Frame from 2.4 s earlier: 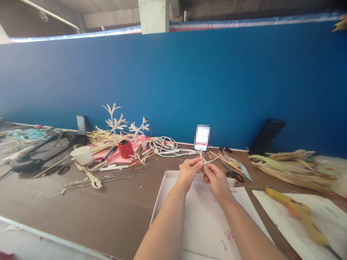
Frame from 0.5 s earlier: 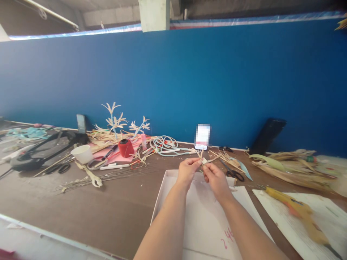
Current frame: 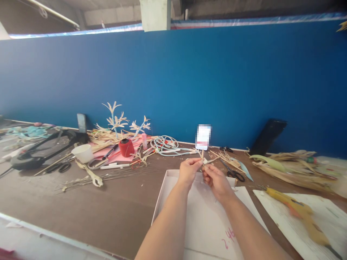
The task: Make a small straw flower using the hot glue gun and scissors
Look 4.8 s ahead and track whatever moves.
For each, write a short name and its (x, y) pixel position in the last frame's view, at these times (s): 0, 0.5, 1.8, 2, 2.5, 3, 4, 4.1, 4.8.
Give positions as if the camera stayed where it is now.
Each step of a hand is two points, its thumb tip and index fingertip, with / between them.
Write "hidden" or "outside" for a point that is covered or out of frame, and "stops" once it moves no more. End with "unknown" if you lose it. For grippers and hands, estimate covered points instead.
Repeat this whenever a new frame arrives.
thin straw petal: hidden hidden hidden hidden hidden (215, 188) (213, 163) (212, 159) (215, 160)
right hand: (204, 166)/(204, 170) (204, 167)/(204, 170) (229, 181)/(229, 184) (230, 191)/(227, 194) (228, 193)/(225, 196) (226, 193)/(224, 193) (216, 162)/(216, 162) (214, 158)/(215, 158) (222, 161)/(222, 161)

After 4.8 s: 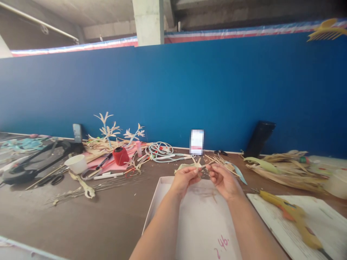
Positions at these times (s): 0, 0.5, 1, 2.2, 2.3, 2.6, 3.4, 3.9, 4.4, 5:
thin straw petal: (207, 165) hidden hidden (205, 175) (205, 174) (204, 169) (204, 169) (204, 168) (204, 168) hidden
left hand: (198, 169)/(200, 168) (197, 168)/(197, 167) (196, 167)/(195, 167) (203, 174)/(202, 175) (203, 174)/(202, 175) (201, 171)/(202, 173) stops
right hand: (212, 166)/(213, 165) (210, 192)/(209, 194) (209, 193)/(206, 194) (208, 173)/(206, 173) (207, 172)/(206, 172) (204, 170)/(204, 164) (205, 169)/(207, 169) (204, 169)/(206, 160) (201, 169)/(204, 169) (203, 167)/(204, 169)

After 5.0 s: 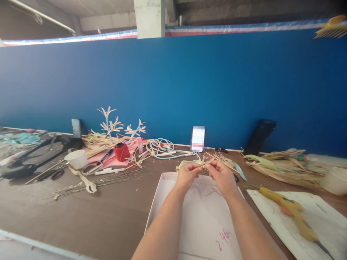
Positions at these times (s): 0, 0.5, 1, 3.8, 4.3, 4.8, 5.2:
yellow hot glue gun: (290, 205) (290, 205) (290, 205) hidden (272, 180) (240, 182) (234, 182)

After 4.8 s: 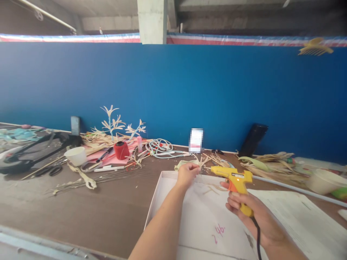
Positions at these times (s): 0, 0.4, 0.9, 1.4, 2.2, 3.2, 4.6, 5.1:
yellow hot glue gun: (235, 178) (229, 178) (227, 178) (227, 178) (228, 178) (229, 178) (235, 180) (271, 200)
right hand: (232, 190)/(228, 189) (223, 187)/(220, 186) (221, 187)/(219, 187) (220, 187)/(218, 187) (220, 186)/(221, 190) (220, 185)/(222, 191) (228, 187)/(226, 186) (266, 200)/(267, 196)

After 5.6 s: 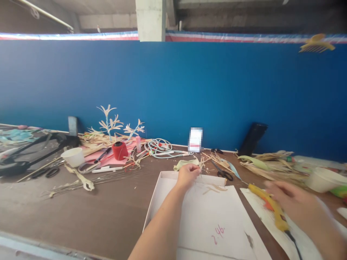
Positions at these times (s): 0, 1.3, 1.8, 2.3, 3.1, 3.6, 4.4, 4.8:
right hand: (271, 189)/(274, 190) (205, 167)/(204, 172) unknown

